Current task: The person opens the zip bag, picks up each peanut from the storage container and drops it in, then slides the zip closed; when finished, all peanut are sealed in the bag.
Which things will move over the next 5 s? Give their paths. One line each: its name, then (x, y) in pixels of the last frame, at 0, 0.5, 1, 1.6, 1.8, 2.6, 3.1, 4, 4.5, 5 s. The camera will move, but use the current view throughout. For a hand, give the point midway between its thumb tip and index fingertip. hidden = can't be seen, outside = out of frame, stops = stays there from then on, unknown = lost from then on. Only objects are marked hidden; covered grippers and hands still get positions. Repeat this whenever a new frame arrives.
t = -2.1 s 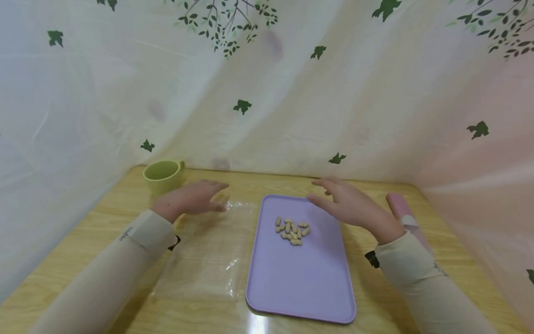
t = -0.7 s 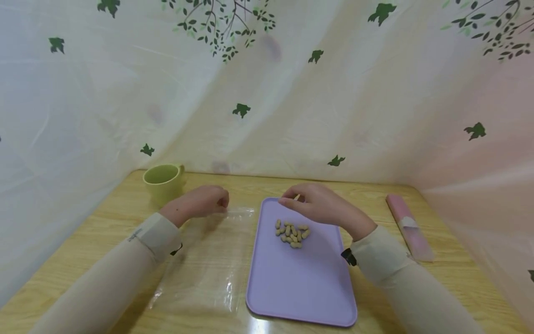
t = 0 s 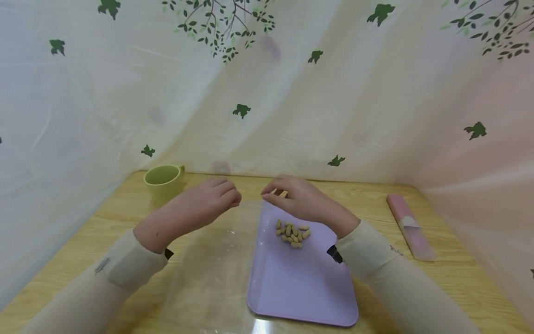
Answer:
clear plastic zip bag: (215, 266) (224, 262) (230, 261) (234, 264) (234, 265) (235, 261) (234, 267) (234, 263) (239, 248) (232, 252)
left hand: (238, 204) (242, 199) (248, 203) (253, 209) (254, 212) (268, 229) (273, 224) (258, 211) (253, 219) (250, 217)
right hand: (263, 198) (258, 206) (260, 212) (262, 211) (265, 208) (280, 203) (285, 222) (279, 212) (285, 214) (275, 215)

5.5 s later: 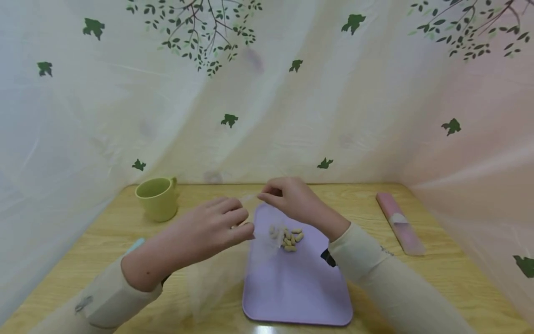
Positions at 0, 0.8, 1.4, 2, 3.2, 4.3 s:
clear plastic zip bag: (231, 249) (232, 223) (235, 223) (233, 218) (228, 232) (229, 232)
peanut in shell: (297, 232) (297, 232) (297, 232) (297, 232) (297, 231) (299, 215)
left hand: (247, 228) (248, 208) (249, 215) (246, 217) (242, 215) (243, 212)
right hand: (259, 200) (265, 202) (254, 205) (260, 202) (299, 231) (300, 217)

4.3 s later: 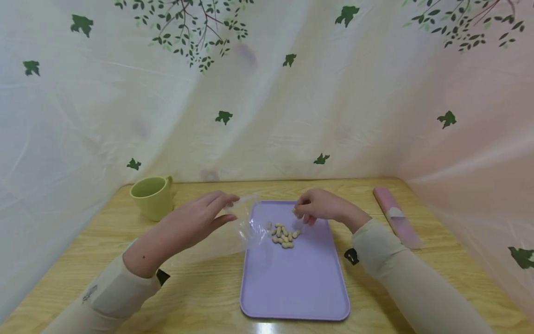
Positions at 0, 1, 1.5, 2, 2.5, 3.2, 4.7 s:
peanut in shell: (295, 212) (260, 216) hidden hidden hidden hidden hidden
peanut in shell: (296, 234) (296, 234) (296, 234) (296, 234) (296, 232) (296, 220) (273, 210)
right hand: (296, 214) (259, 213) (262, 205) (288, 200) (297, 231) (296, 218) (272, 209)

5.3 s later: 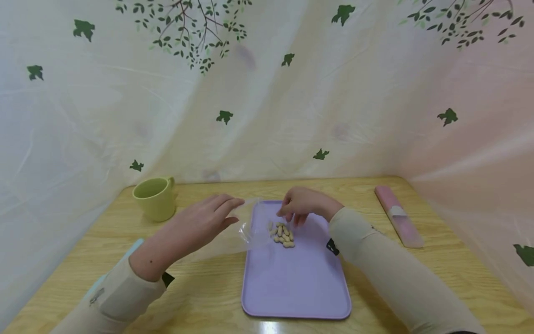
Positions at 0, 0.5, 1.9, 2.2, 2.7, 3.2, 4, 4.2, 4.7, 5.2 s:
peanut in shell: (280, 225) (280, 225) (268, 213) (265, 214) (263, 216) hidden hidden hidden hidden hidden
right hand: (282, 215) (281, 227) (267, 213) (265, 213) (263, 215) (272, 204) (294, 232) (293, 233) (291, 235) (294, 230)

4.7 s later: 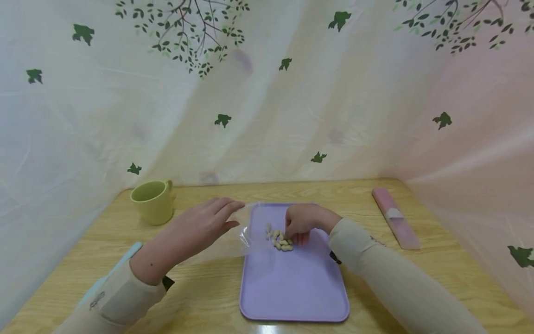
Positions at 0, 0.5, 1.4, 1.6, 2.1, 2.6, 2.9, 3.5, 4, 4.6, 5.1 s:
peanut in shell: (289, 238) (290, 232) (277, 221) (270, 220) (265, 221) hidden hidden hidden hidden hidden hidden
right hand: (289, 238) (292, 232) (276, 217) (270, 215) (264, 217) (266, 212) (274, 204) (282, 222) (283, 234) (281, 234) (284, 228)

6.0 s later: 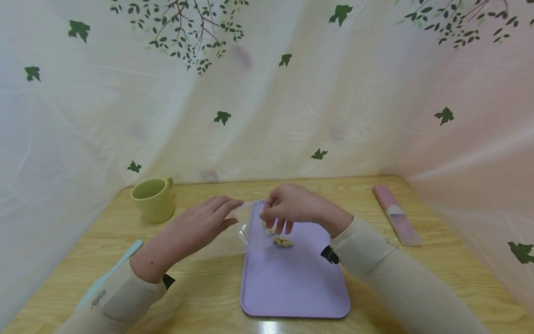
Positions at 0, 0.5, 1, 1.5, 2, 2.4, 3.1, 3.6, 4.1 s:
peanut in shell: (273, 231) (273, 231) (273, 231) (275, 230) (273, 231) (274, 230) (277, 216) (268, 223) hidden
right hand: (266, 219) (268, 211) (275, 216) (276, 231) (274, 232) (275, 231) (278, 211) (268, 218) (263, 216)

